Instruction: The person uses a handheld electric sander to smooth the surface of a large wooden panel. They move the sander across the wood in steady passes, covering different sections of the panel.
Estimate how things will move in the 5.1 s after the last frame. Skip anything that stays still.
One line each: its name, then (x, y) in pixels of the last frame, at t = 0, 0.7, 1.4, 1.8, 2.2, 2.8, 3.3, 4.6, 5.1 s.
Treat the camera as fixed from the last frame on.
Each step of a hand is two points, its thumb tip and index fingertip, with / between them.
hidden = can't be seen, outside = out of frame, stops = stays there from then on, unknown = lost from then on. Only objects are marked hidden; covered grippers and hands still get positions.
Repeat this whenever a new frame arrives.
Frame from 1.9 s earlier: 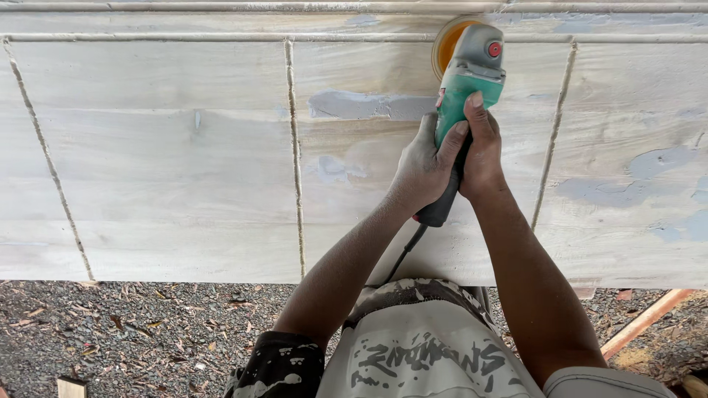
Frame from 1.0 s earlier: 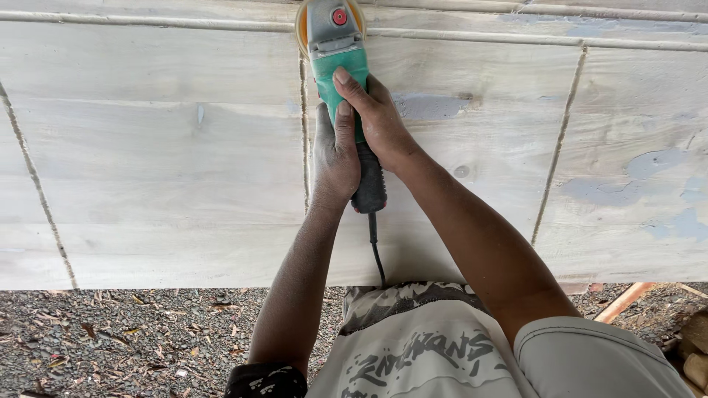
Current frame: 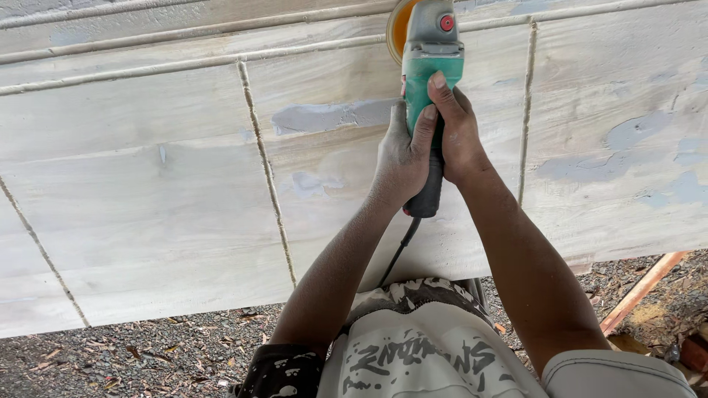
green and gray electric sander: (429, 95) (310, 149) (327, 161) (353, 155) (361, 154) (397, 136) (353, 145) (383, 148) (417, 143)
left hand: (429, 109)/(422, 101) (303, 165)/(314, 153) (324, 178)/(322, 157) (353, 168)/(352, 158) (362, 165)/(362, 160) (398, 148)/(393, 147) (351, 158)/(349, 150) (381, 156)/(381, 154) (417, 151)/(413, 148)
right hand: (443, 76)/(413, 83) (299, 138)/(296, 138) (319, 149)/(314, 151) (351, 138)/(339, 140) (364, 135)/(350, 140) (411, 115)/(383, 126) (355, 126)/(339, 133) (386, 127)/(370, 133) (428, 122)/(405, 130)

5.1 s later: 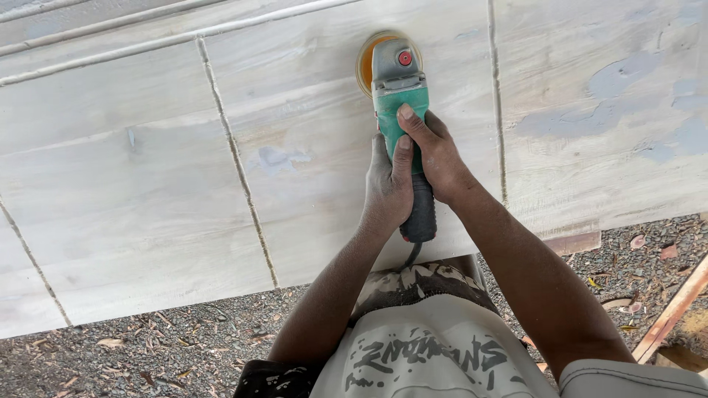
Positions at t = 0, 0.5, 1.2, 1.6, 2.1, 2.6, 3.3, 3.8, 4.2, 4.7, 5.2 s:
green and gray electric sander: (403, 128) (462, 89) (400, 168) (447, 178) (451, 177) (450, 173) (436, 173) (431, 192) (471, 178) (502, 152) (442, 193)
left hand: (402, 137)/(402, 133) (464, 95)/(454, 100) (406, 183)/(391, 182) (456, 164)/(439, 134) (478, 128)/(465, 98) (466, 120)/(464, 91) (451, 120)/(447, 88) (437, 145)/(432, 115) (488, 132)/(491, 102) (537, 104)/(540, 71) (454, 151)/(451, 120)
right hand: (408, 106)/(391, 116) (482, 57)/(443, 74) (404, 153)/(382, 156) (452, 158)/(415, 158) (456, 160)/(421, 154) (453, 154)/(415, 154) (442, 153)/(405, 151) (435, 179)/(396, 171) (477, 161)/(439, 160) (517, 138)/(473, 136) (447, 180)/(413, 173)

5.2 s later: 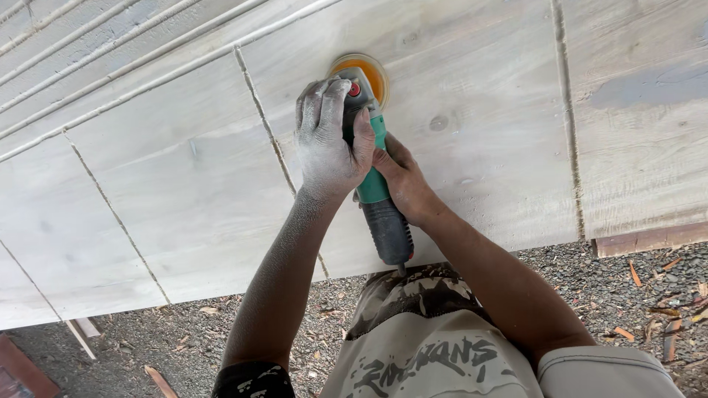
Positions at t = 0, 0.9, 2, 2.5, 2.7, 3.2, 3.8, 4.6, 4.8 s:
green and gray electric sander: (368, 155) (369, 183) (328, 189) (334, 196) (341, 194) (384, 176) (434, 156) (355, 184) (353, 185)
left hand: (363, 113)/(346, 84) (359, 142)/(342, 116) (321, 154)/(295, 133) (322, 163)/(301, 144) (332, 161)/(310, 141) (388, 138)/(365, 112) (449, 112)/(430, 83) (349, 150)/(327, 129) (340, 151)/(321, 129)
right hand: (370, 142)/(357, 140) (369, 168)/(358, 166) (336, 175)/(330, 175) (335, 187)/(331, 184) (345, 185)/(339, 183) (398, 162)/(383, 169) (455, 142)/(434, 150) (364, 173)/(354, 176) (356, 176)/(349, 173)

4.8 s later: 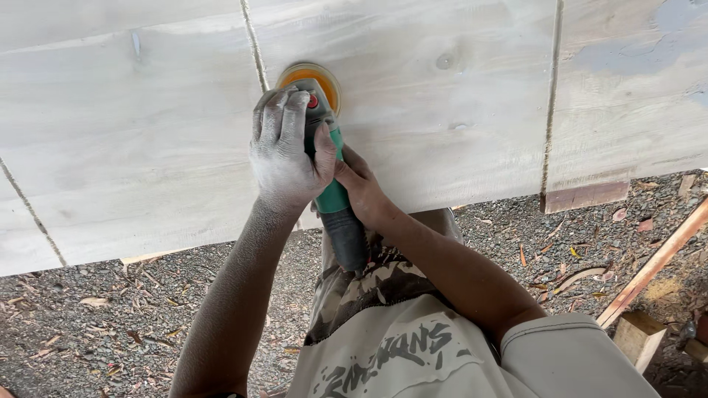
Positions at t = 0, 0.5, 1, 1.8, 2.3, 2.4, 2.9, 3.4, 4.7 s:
green and gray electric sander: (326, 164) (371, 159) (343, 162) (434, 146) (473, 132) (477, 125) (470, 163) (483, 168) (507, 136)
left hand: (322, 124)/(302, 92) (385, 119)/(370, 85) (348, 124)/(331, 91) (454, 102)/(452, 67) (487, 135)/(476, 89) (466, 174)/(447, 135) (466, 245)/(454, 211) (468, 207)/(476, 212) (493, 160)/(497, 179)
right hand: (331, 154)/(314, 150) (384, 148)/(362, 156) (353, 152)/(334, 154) (439, 138)/(414, 128) (482, 124)/(451, 122) (484, 125)/(466, 116) (456, 173)/(457, 156) (484, 162)/(477, 160) (526, 120)/(495, 131)

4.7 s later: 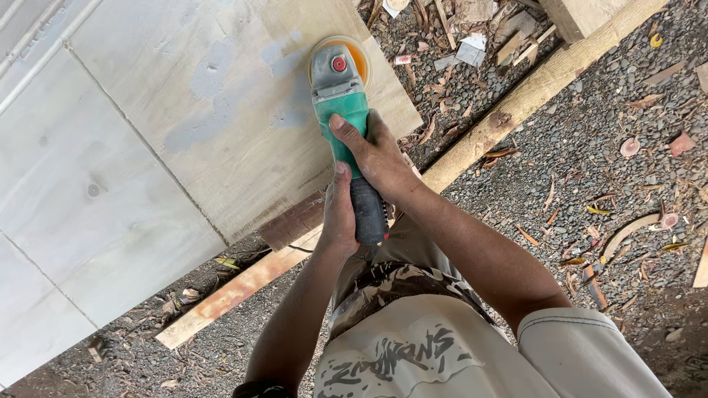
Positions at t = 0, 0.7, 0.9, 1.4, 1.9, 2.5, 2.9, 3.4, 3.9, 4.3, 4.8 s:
green and gray electric sander: (348, 135) (352, 143) (351, 138) (324, 162) (384, 171) (276, 191) (269, 166) (293, 123) (308, 103) (247, 151) (226, 193)
left hand: (335, 165)/(373, 173) (346, 172)/(381, 177) (343, 175)/(379, 183) (325, 195)/(364, 194) (384, 202)/(411, 176) (272, 218)/(298, 181) (263, 187)/(309, 182) (276, 142)/(325, 151) (294, 122)/(340, 143) (250, 174)/(295, 174) (224, 219)/(273, 209)
right hand: (336, 122)/(349, 132) (339, 129)/(352, 128) (339, 129)/(350, 129) (310, 156)/(322, 149) (388, 169)/(381, 162) (239, 198)/(247, 177) (234, 162)/(261, 150) (266, 102)/(293, 104) (286, 79)/(318, 89) (206, 140)/(235, 137) (195, 192)/(224, 181)

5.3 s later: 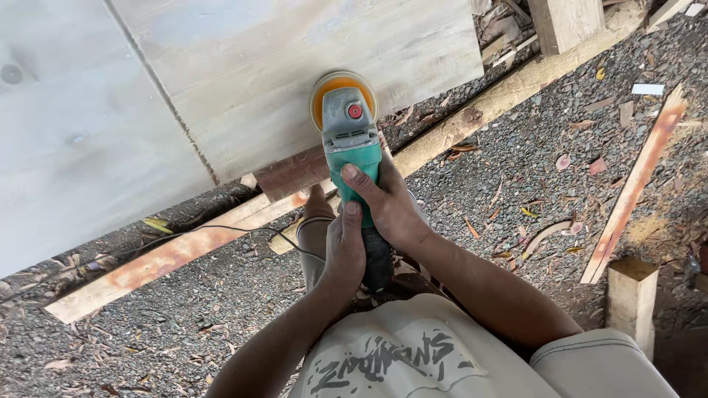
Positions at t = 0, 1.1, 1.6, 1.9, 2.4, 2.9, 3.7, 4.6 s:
green and gray electric sander: (356, 177) (418, 137) (370, 168) (334, 182) (336, 181) (375, 165) (415, 144) (435, 131)
left hand: (347, 206)/(376, 202) (402, 157)/(417, 184) (361, 196)/(382, 201) (331, 210)/(362, 214) (343, 206)/(377, 213) (378, 192)/(405, 196) (409, 170)/(425, 191) (429, 157)/(441, 177)
right hand: (348, 169)/(349, 150) (426, 117)/(415, 127) (367, 153)/(366, 157) (318, 174)/(317, 173) (312, 180)/(312, 176) (362, 157)/(362, 154) (416, 126)/(409, 137) (443, 107)/(428, 118)

